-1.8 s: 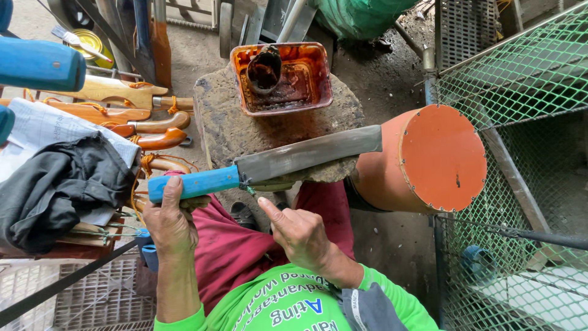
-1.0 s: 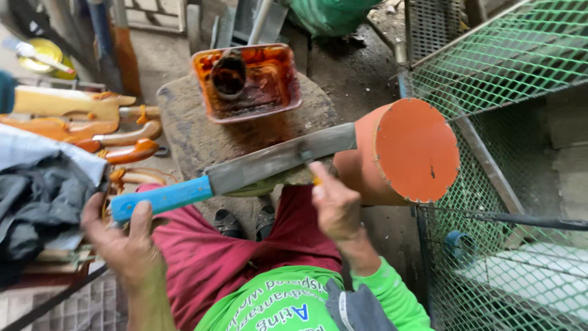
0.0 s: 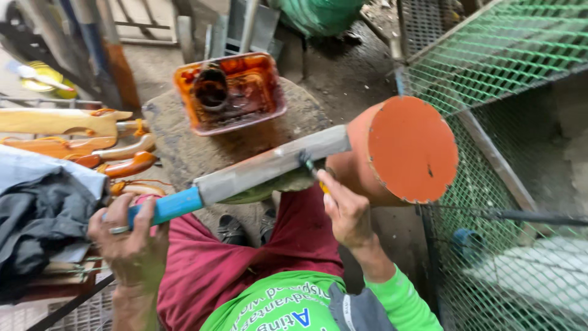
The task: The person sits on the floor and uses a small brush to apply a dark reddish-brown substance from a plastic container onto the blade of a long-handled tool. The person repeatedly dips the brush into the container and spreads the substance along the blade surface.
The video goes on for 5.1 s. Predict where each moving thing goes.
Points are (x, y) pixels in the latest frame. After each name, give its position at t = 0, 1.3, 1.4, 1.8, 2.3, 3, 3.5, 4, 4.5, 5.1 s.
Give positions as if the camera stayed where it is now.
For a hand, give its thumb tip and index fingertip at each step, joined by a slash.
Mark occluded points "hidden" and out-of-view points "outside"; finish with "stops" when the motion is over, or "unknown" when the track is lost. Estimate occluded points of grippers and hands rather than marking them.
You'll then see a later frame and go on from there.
blue-handled machete: (230, 181) (220, 188) (216, 189) (225, 190) (232, 195) (235, 195) (235, 197) (232, 194) (228, 187) (233, 194)
small yellow and green brush: (318, 177) (273, 180) (247, 195) (303, 166) (331, 150) (360, 135) (363, 137) (284, 179) (223, 221) (375, 132)
left hand: (163, 213)/(150, 201) (168, 232)/(151, 215) (168, 235)/(149, 217) (167, 240)/(149, 217) (170, 250)/(154, 225) (170, 251)/(150, 232) (171, 253)/(157, 234) (171, 249)/(156, 226) (169, 243)/(151, 219) (167, 253)/(154, 227)
right hand: (330, 192)/(324, 170) (285, 200)/(271, 176) (270, 215)/(254, 191) (312, 186)/(305, 161) (343, 167)/(338, 143) (371, 154)/(368, 131) (372, 153)/(368, 130) (301, 202)/(290, 176) (249, 238)/(227, 215) (384, 149)/(380, 126)

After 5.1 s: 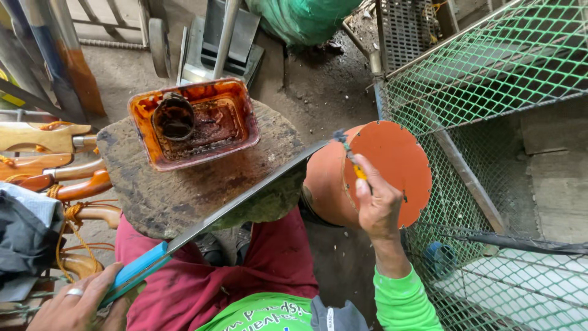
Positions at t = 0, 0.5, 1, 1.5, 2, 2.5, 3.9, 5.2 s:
blue-handled machete: (207, 222) (201, 224) (196, 227) (189, 232) (124, 322) hidden outside hidden
small yellow and green brush: (355, 163) (333, 166) (253, 223) (196, 280) (225, 305) outside outside (55, 313)
left hand: (131, 292)/(115, 265) (137, 294)/(116, 268) (129, 296)/(106, 275) (131, 298)/(107, 281) outside unknown
right hand: (363, 180)/(359, 157) (351, 179)/(345, 158) (270, 243)/(258, 219) (226, 291)/(198, 274) (251, 310)/(226, 293) outside outside (97, 320)/(74, 304)

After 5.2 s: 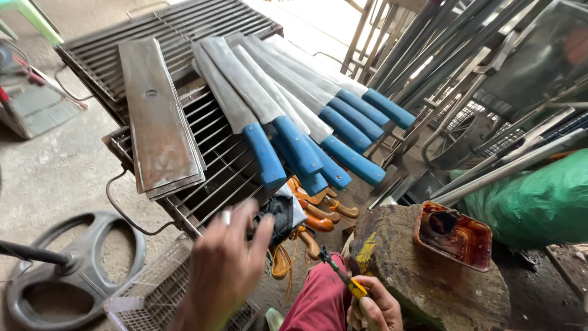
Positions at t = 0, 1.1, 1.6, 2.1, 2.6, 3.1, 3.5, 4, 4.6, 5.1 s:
blue-handled machete: (234, 109) hidden hidden outside (424, 301) (423, 284) (410, 286) (409, 286) (416, 287) (403, 284)
small yellow and green brush: (347, 279) (430, 324) outside outside outside (429, 317) (401, 314) (418, 318) (464, 328) outside
right hand: (364, 302)/(353, 283) outside outside outside outside outside/(442, 316) outside/(412, 313) outside/(430, 317) outside/(468, 326) outside

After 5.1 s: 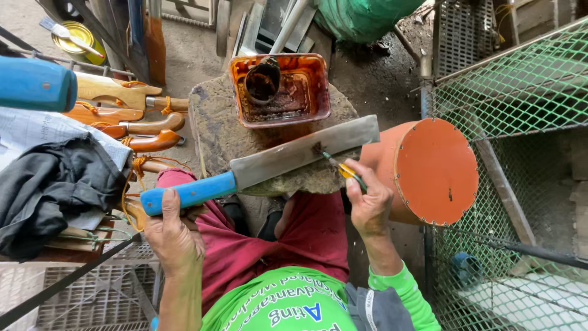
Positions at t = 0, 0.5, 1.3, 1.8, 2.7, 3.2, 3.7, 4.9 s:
small yellow and green brush: (342, 169) (290, 180) (258, 196) (253, 188) (346, 178) (355, 177) (367, 176) (377, 168)
left hand: (167, 193)/(171, 194) (181, 191)/(183, 191) (185, 190)/(187, 187) (186, 191)/(185, 190) (186, 192)/(186, 193) (186, 191)/(187, 193) (185, 191)/(183, 194) (184, 193)/(190, 201)
right hand: (348, 178)/(349, 161) (302, 194)/(296, 177) (265, 206)/(259, 187) (263, 197)/(257, 182) (343, 187)/(338, 172) (356, 185)/(352, 171) (366, 181)/(360, 169) (386, 172)/(386, 158)

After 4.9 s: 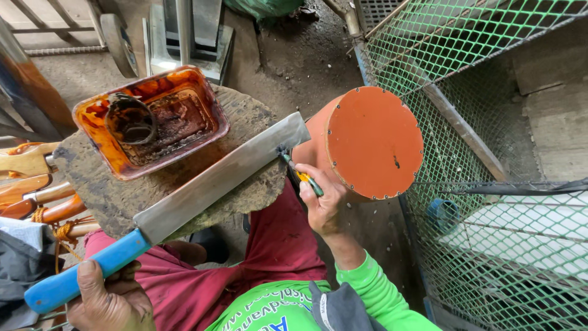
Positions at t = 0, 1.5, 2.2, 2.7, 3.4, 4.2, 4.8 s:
small yellow and green brush: (301, 174) (308, 159) (244, 189) (258, 179) (303, 145) (291, 165) (307, 146)
right hand: (311, 176)/(308, 160) (305, 167)/(300, 154) (256, 191)/(249, 174) (268, 182)/(262, 165) (307, 156)/(301, 136) (289, 184)/(284, 168) (308, 161)/(307, 139)

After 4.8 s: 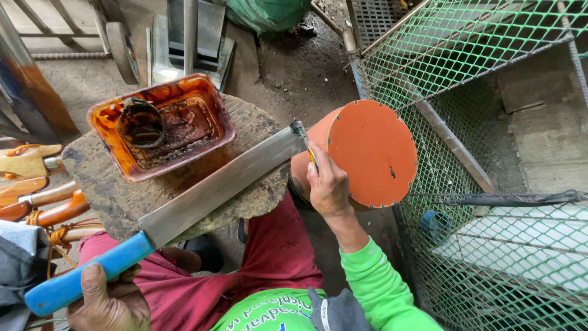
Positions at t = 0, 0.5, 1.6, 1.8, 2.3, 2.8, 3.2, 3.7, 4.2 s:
small yellow and green brush: (310, 153) (294, 170) (307, 172) (311, 169) (308, 144) (238, 196) (233, 202) (225, 198) (183, 218)
left hand: (93, 269)/(96, 269) (95, 269)/(105, 272) (93, 266)/(105, 271) (93, 266)/(103, 270) (93, 266)/(100, 270) (88, 266)/(92, 270) (88, 265)/(84, 268) stops
right hand: (310, 167)/(309, 146) (306, 173)/(303, 149) (317, 181)/(317, 159) (316, 185)/(314, 163) (310, 156)/(310, 134) (259, 214)/(249, 190) (250, 221)/(236, 200) (237, 214)/(225, 188) (201, 237)/(181, 212)

